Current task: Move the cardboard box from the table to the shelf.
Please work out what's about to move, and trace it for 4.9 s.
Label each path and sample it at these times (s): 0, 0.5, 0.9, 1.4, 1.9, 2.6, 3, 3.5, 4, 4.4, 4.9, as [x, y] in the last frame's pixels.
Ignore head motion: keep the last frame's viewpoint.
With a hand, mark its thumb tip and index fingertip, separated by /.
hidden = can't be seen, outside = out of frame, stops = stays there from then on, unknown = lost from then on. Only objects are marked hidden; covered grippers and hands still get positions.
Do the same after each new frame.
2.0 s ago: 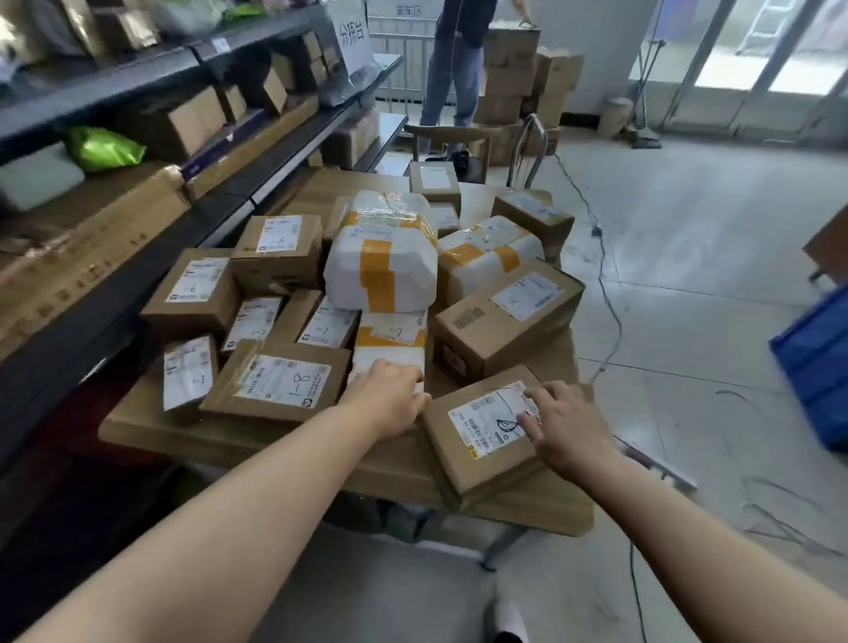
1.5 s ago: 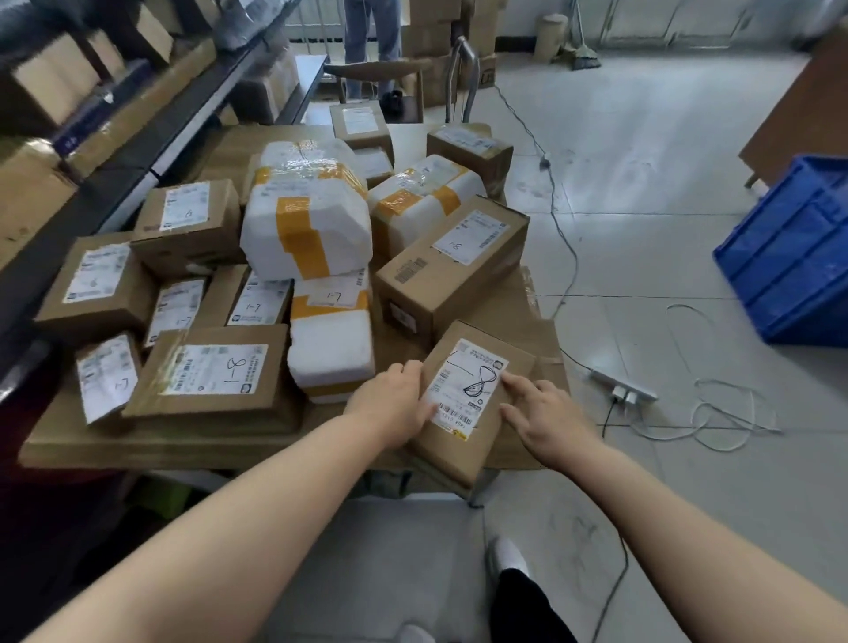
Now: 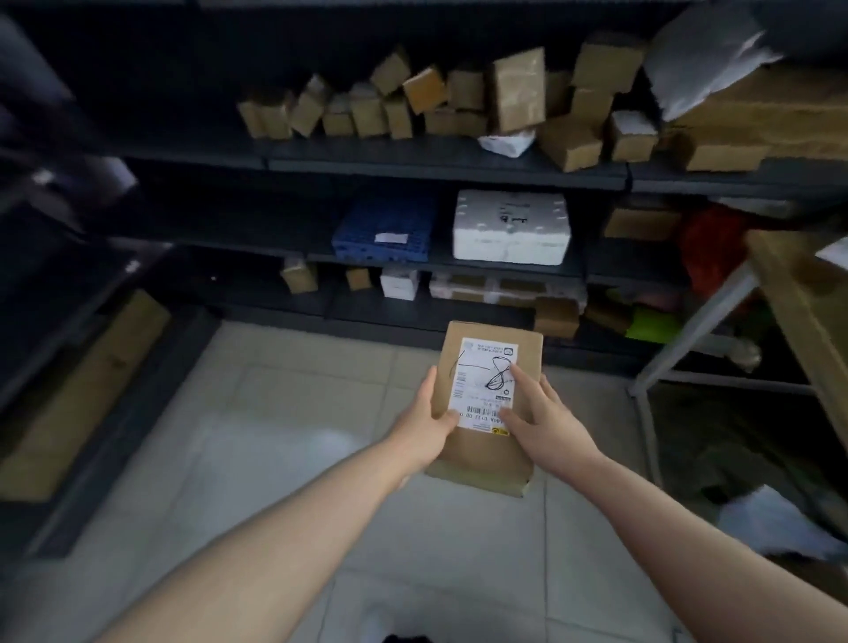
small cardboard box with white label: [486, 404] [184, 388] [32, 391] outside outside outside outside outside outside outside hidden
left hand: [457, 409]/[431, 363] [165, 406]/[142, 382] [19, 422]/outside outside outside outside outside outside outside outside [213, 342]/[237, 312]
right hand: [500, 402]/[513, 355] [214, 375]/[209, 345] [64, 381]/[42, 360] outside outside outside outside outside outside outside/[11, 355] [263, 371]/[284, 346]

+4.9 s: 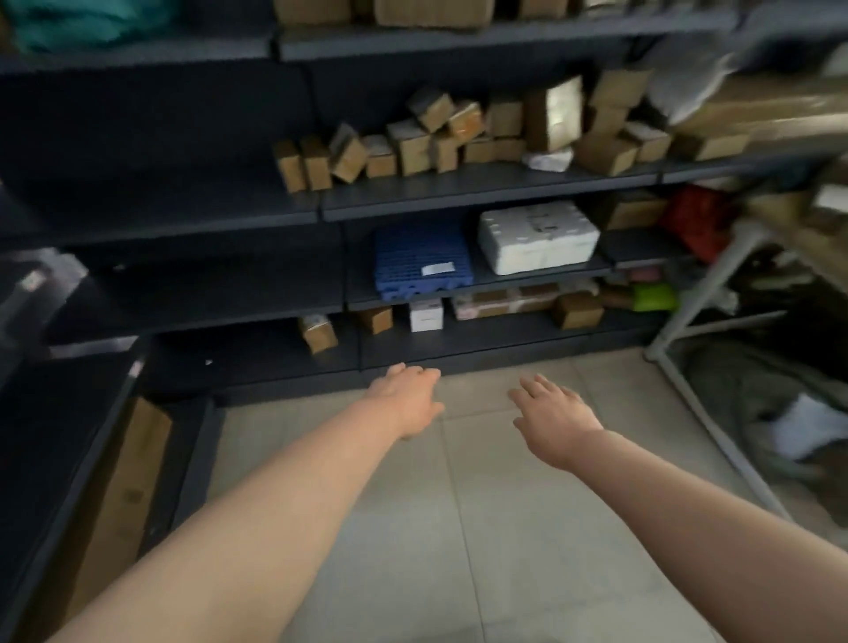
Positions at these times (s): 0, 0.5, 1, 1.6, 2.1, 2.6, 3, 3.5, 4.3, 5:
long cardboard box with printed barcode: hidden outside outside outside outside outside outside outside outside [539, 373]
left hand: [441, 401]/[435, 365] [801, 365]/[781, 333] outside outside outside outside outside outside outside [519, 388]/[503, 367]
right hand: [514, 412]/[509, 383] outside outside outside outside outside outside outside outside [563, 362]/[547, 316]

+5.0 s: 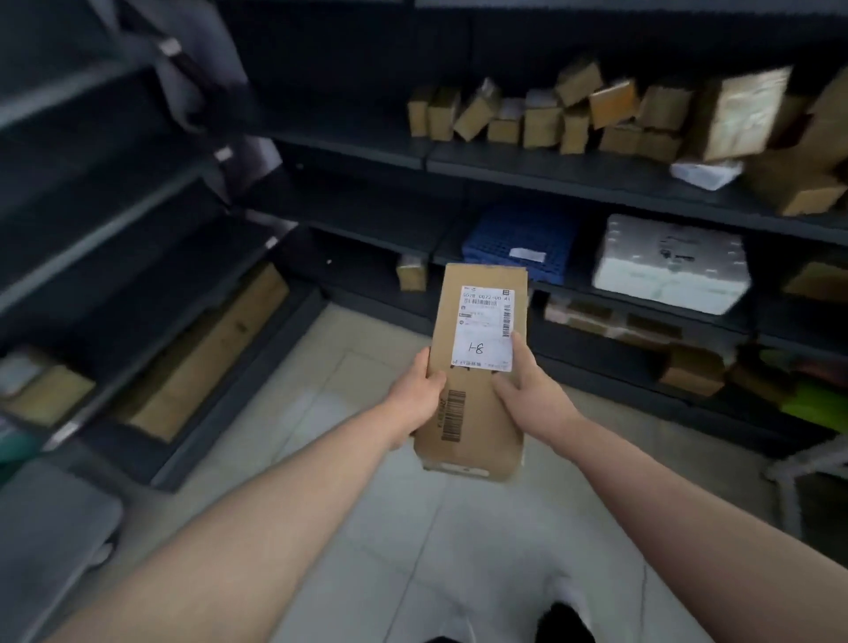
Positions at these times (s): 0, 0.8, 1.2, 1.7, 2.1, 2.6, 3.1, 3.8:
long cardboard box with printed barcode: [476, 370] [277, 351] [168, 356] [118, 342] [97, 327] [93, 330] stops
left hand: [441, 370]/[448, 347] [247, 350]/[233, 347] [135, 361]/[132, 358] [90, 345]/[92, 349] [74, 337]/[76, 333] [93, 354]/[70, 336] [88, 353]/[75, 333] [155, 289]/[157, 289]
right hand: [495, 370]/[512, 322] [281, 336]/[268, 304] [167, 341]/[154, 319] [122, 328]/[120, 317] [106, 317]/[97, 310] [111, 330]/[92, 325] [141, 315]/[120, 314] [206, 283]/[217, 276]

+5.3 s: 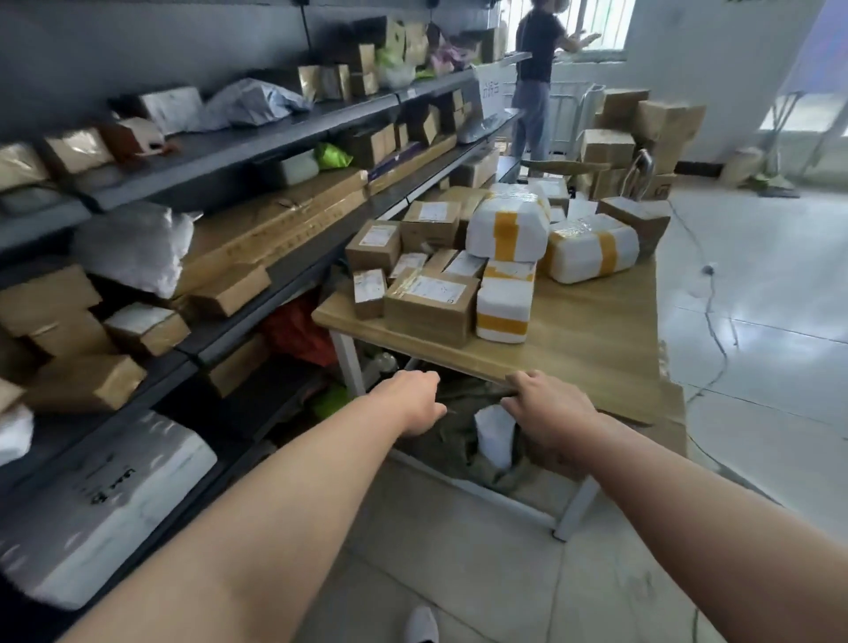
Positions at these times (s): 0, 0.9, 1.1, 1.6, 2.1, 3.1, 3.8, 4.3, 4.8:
taped cardboard box marked 1-8: [432, 306] [432, 306] [431, 304] [422, 319] [424, 328] outside hidden hidden hidden
left hand: [444, 402]/[434, 381] [417, 304]/[409, 285] [404, 307]/[391, 285] [387, 311]/[372, 293] [409, 318]/[405, 317] outside unknown
right hand: [500, 393]/[508, 380] [473, 286]/[476, 278] [457, 286]/[460, 277] [439, 294]/[445, 290] [446, 314]/[449, 286] outside unknown

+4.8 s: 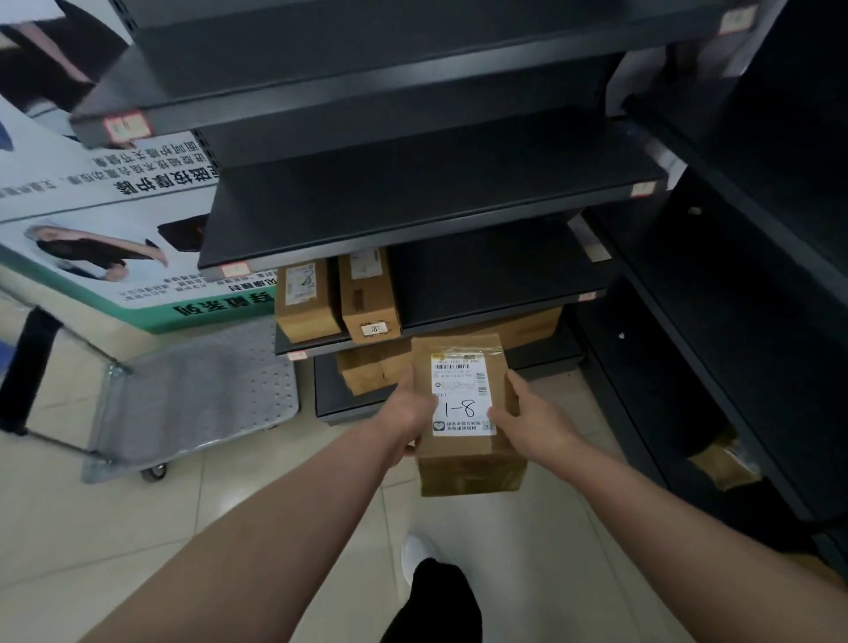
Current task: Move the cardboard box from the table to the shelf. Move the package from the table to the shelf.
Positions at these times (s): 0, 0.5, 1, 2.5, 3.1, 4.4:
taped cardboard box marked 1-8: [464, 412] [458, 321] [442, 287] [434, 282] [434, 282] hidden
left hand: [437, 391]/[436, 368] [440, 310]/[434, 294] [448, 322]/[436, 292] [497, 330]/[491, 317] [804, 610]/[795, 554] unknown
right hand: [490, 405]/[504, 364] [475, 318]/[488, 295] [457, 313]/[449, 288] [543, 355]/[549, 338] outside unknown

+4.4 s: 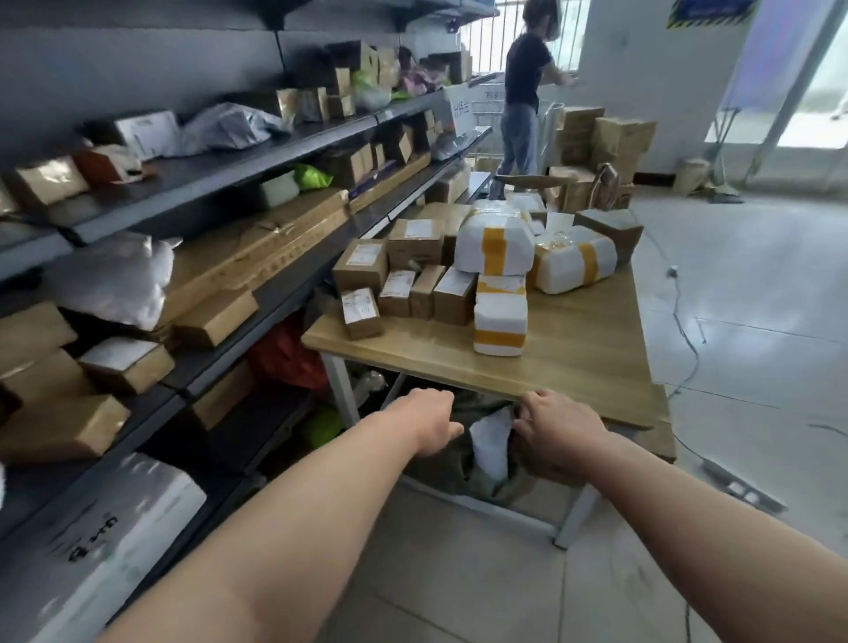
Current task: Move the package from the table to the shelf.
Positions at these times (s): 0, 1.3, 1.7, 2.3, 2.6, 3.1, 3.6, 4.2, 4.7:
large white foam package with orange tape: [496, 240] [512, 202] [499, 205] [490, 204] [529, 196] [625, 239] [624, 275] [628, 273] [635, 281]
left hand: [462, 422]/[448, 398] [484, 229]/[466, 224] [479, 218]/[460, 227] [482, 220]/[464, 229] [521, 207]/[501, 213] [609, 256]/[582, 261] [581, 298]/[565, 288] [622, 331]/[585, 292] [569, 300]/[577, 279]
right hand: [512, 414]/[518, 398] [527, 239]/[534, 229] [514, 224]/[527, 212] [513, 227]/[527, 218] [552, 221]/[566, 210] [640, 274]/[658, 266] [632, 307]/[640, 313] [625, 299]/[624, 287] [634, 301]/[633, 301]

